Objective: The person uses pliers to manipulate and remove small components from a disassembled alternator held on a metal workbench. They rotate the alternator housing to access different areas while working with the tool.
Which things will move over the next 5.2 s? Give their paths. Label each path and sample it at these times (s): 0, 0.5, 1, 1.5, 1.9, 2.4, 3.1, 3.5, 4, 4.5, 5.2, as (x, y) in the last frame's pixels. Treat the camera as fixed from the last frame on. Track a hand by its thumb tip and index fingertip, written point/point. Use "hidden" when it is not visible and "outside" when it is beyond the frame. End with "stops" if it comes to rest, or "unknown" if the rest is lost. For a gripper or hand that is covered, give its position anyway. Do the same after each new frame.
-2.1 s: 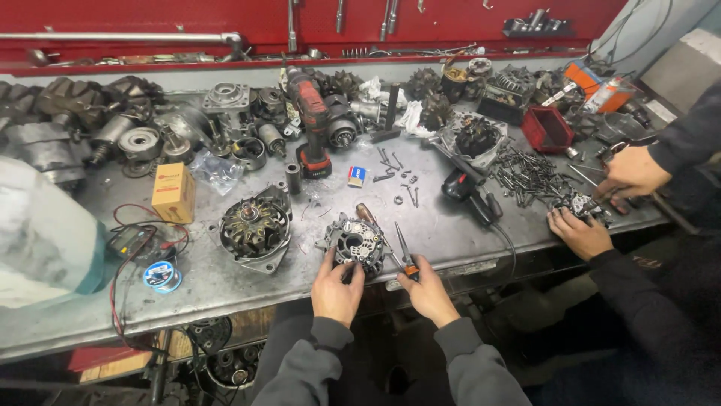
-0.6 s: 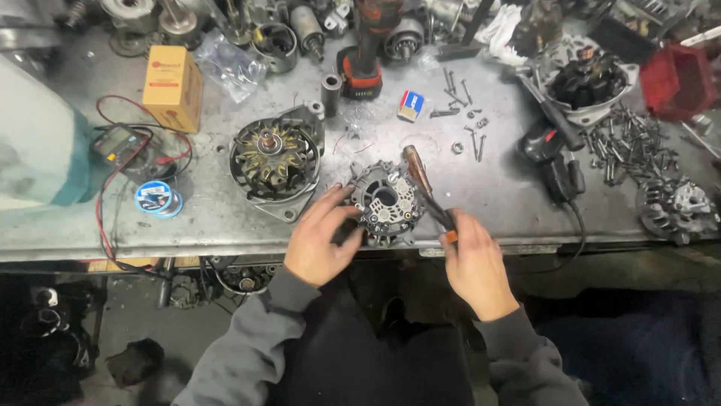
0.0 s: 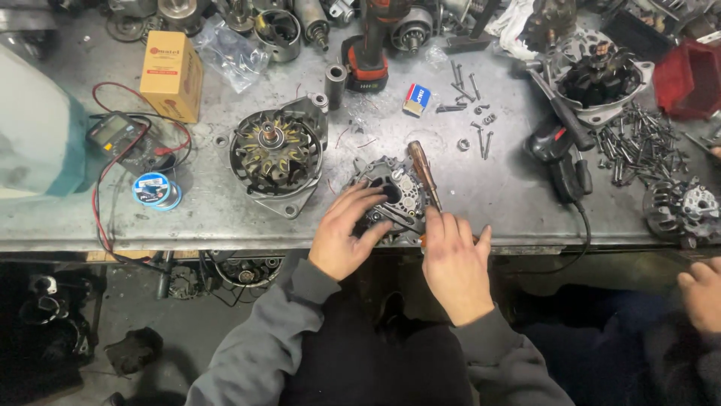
orange-handled needle-nose pliers: (415, 228) (414, 226) (413, 228) (414, 227) (416, 225) (454, 211) (426, 230) (413, 233) (413, 232) (445, 218) (458, 225)
left hand: (390, 226)/(382, 197) (386, 219)/(381, 200) (385, 221)/(379, 196) (385, 221)/(382, 201) (387, 218)/(380, 195) (402, 234)/(392, 206) (400, 244)/(381, 199) (399, 246)/(359, 182) (398, 246)/(366, 186) (399, 247)/(368, 188) (399, 252)/(353, 195)
right hand: (430, 244)/(432, 210) (434, 242)/(429, 206) (433, 240)/(430, 204) (433, 239)/(431, 200) (425, 240)/(430, 205) (437, 225)/(452, 206) (435, 246)/(435, 210) (431, 247)/(427, 211) (434, 247)/(429, 212) (443, 228)/(451, 204) (449, 238)/(464, 219)

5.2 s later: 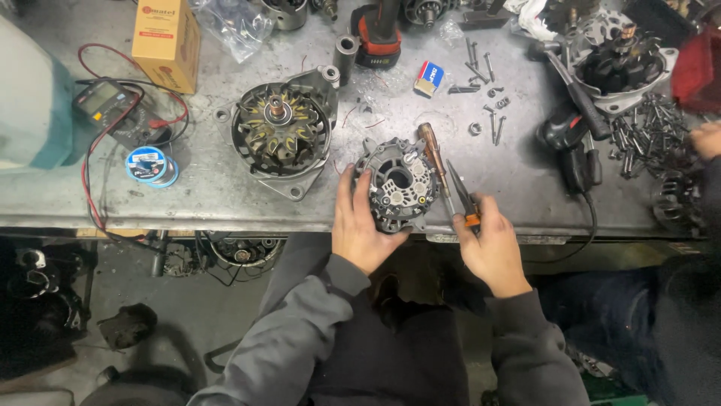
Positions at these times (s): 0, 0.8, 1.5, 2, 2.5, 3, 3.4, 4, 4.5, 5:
orange-handled needle-nose pliers: (467, 205) (425, 195) (421, 191) (422, 191) (463, 175) (419, 200) (419, 198) (414, 194) (462, 173) (475, 178)
alternator rear housing with rectifier: (399, 185) (392, 168) (386, 165) (385, 165) (386, 164) (389, 164) (390, 164) (389, 163) (387, 163) (395, 164)
left hand: (407, 231)/(362, 169) (401, 224)/(350, 141) (397, 221)/(348, 140) (397, 221)/(348, 140) (390, 218)/(350, 137) (385, 222)/(354, 133) (385, 221)/(355, 132) (386, 220)/(356, 130) (394, 220)/(352, 137) (382, 211)/(361, 125)
right hand: (458, 218)/(474, 199) (440, 215)/(439, 177) (440, 210)/(434, 175) (437, 202)/(434, 173) (458, 187)/(471, 164) (432, 215)/(434, 175) (427, 213)/(435, 168) (435, 214)/(435, 151) (454, 188)/(477, 149) (474, 201)/(488, 169)

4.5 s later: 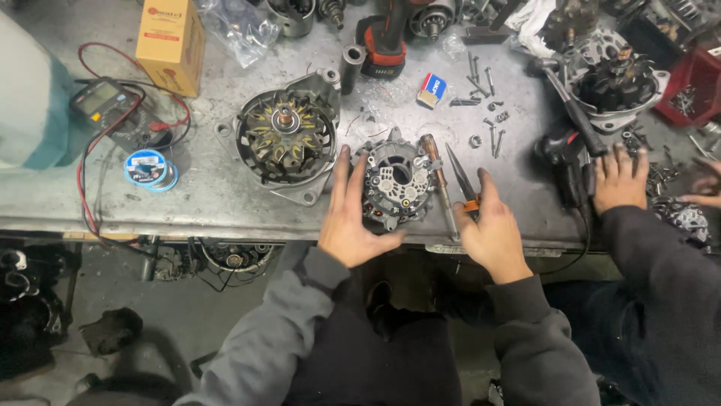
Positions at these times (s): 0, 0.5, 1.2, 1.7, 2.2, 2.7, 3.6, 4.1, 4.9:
orange-handled needle-nose pliers: (469, 192) (479, 196) (481, 195) (486, 204) (483, 195) (485, 198) (427, 221) (427, 218) (434, 221)
left hand: (402, 237)/(364, 153) (389, 227)/(373, 141) (407, 221)/(370, 155) (437, 226)/(405, 171) (425, 227)/(383, 167) (383, 239)/(393, 160) stops
right hand: (460, 206)/(484, 169) (477, 219)/(492, 188) (478, 220)/(491, 190) (486, 226)/(497, 195) (485, 220)/(495, 196) (485, 217)/(491, 191) (439, 241)/(444, 204) (439, 237)/(441, 201) (444, 241)/(448, 205)

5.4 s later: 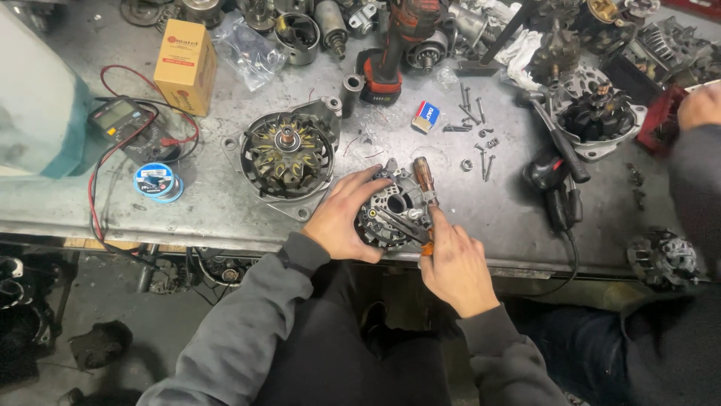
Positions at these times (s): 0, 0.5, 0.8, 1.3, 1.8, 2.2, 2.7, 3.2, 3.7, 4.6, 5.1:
orange-handled needle-nose pliers: (420, 236) (445, 228) (476, 240) (470, 299) (470, 256) (423, 247) (422, 245) (422, 244) (422, 244) (461, 253) (470, 277)
alternator rear housing with rectifier: (393, 210) (393, 208) (405, 212) (409, 223) (415, 219) (409, 221) (411, 218) (409, 218) (408, 218) (409, 223) (428, 221)
left hand: (376, 254)/(389, 181) (376, 253)/(388, 179) (426, 263)/(386, 189) (391, 264)/(408, 192) (415, 269)/(397, 200) (415, 270)/(382, 198) (411, 270)/(384, 203) (412, 267)/(384, 202) (410, 267)/(383, 203) (401, 264)/(373, 193) (428, 257)/(396, 212)
right hand: (428, 255)/(436, 204) (444, 247)/(454, 208) (464, 258)/(481, 229) (462, 312)/(477, 287) (470, 281)/(492, 244) (431, 276)/(454, 237) (431, 272)/(450, 233) (431, 272)/(446, 247) (433, 273)/(447, 238) (459, 273)/(478, 241) (462, 293)/(480, 270)

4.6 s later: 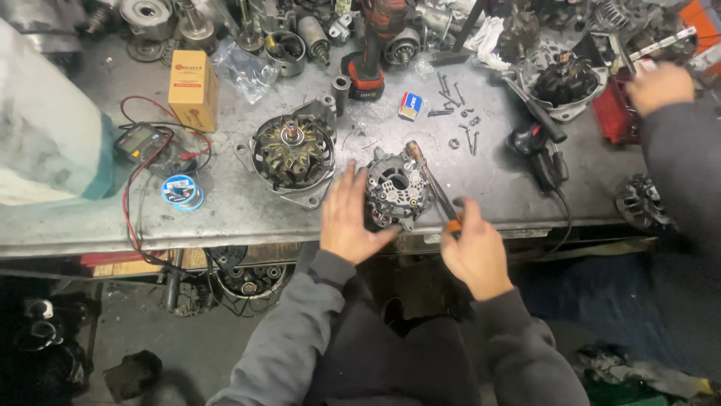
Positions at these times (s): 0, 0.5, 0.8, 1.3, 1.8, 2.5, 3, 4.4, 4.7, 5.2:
orange-handled needle-nose pliers: (447, 211) (460, 234) (451, 235) (445, 240) (416, 217) (415, 220) (444, 215) (438, 211) (457, 212) (451, 228)
alternator rear housing with rectifier: (397, 189) (413, 186) (412, 188) (411, 189) (409, 191) stops
left hand: (396, 228)/(361, 167) (418, 218)/(384, 182) (399, 205)/(397, 181) (408, 215)/(396, 203) (404, 226)/(390, 188) (403, 228)/(386, 180) (407, 225)/(394, 189) (405, 226)/(394, 191) (415, 231)/(395, 191) (427, 216)/(403, 193)
right hand: (447, 229)/(460, 197) (454, 249)/(468, 227) (448, 249)/(460, 228) (439, 252)/(451, 230) (427, 239)/(441, 197) (429, 233)/(438, 195) (447, 231)/(462, 192) (444, 223)/(451, 184) (453, 224)/(468, 191) (443, 238)/(457, 215)

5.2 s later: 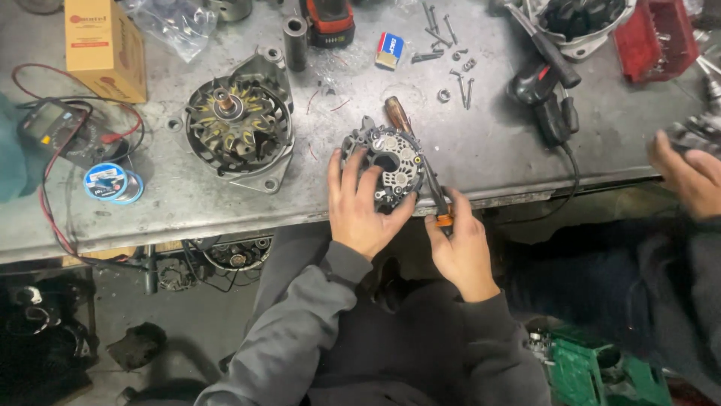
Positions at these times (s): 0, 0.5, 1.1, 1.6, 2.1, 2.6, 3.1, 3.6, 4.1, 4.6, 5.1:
orange-handled needle-nose pliers: (440, 205) (442, 225) (445, 227) (438, 224) (446, 224) (451, 257) (424, 231) (400, 205) (395, 204) (403, 202) (449, 239)
left hand: (409, 195)/(380, 168) (407, 212)/(379, 171) (384, 219)/(378, 175) (387, 213)/(379, 175) (388, 215)/(380, 176) (387, 207)/(377, 173) (380, 213)/(377, 179) stops
right hand: (431, 217)/(448, 188) (427, 236)/(442, 212) (457, 247)/(456, 217) (455, 239)/(449, 217) (451, 241)/(452, 217) (442, 273)/(449, 248) (428, 250)/(436, 221) (420, 221)/(422, 172) (414, 216)/(415, 166) (417, 218)/(420, 165) (437, 257)/(451, 224)

